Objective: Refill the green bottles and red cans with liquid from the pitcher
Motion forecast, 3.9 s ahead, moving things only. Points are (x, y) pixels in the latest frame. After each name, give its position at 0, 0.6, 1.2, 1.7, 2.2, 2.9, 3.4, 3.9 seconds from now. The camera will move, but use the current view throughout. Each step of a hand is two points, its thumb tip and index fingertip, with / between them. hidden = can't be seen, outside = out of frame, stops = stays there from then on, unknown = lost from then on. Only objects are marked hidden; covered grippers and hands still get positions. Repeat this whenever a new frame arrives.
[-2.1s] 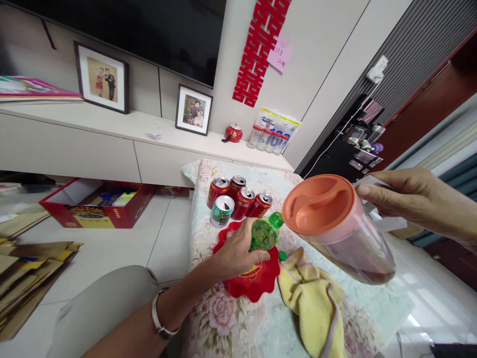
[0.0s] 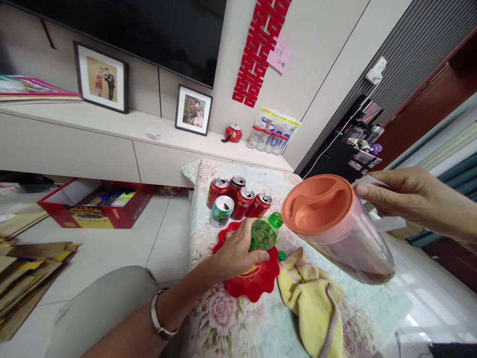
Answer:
clear pitcher with orange lid: (338, 229) (338, 228) (331, 228) (331, 214) (316, 205) (299, 215) stops
left hand: (267, 254)/(261, 230) (267, 253)/(261, 230) (266, 253)/(261, 226) (271, 256)/(263, 227) (265, 258)/(263, 232) (273, 258)/(264, 234) (270, 257)/(262, 233) (275, 260)/(266, 233)
right hand: (355, 192)/(358, 206) (354, 193)/(358, 206) (357, 200)/(360, 213) (368, 187)/(380, 210) (354, 197)/(353, 217) (327, 210)/(322, 220) (293, 248)/(291, 247) (278, 255)/(280, 255)

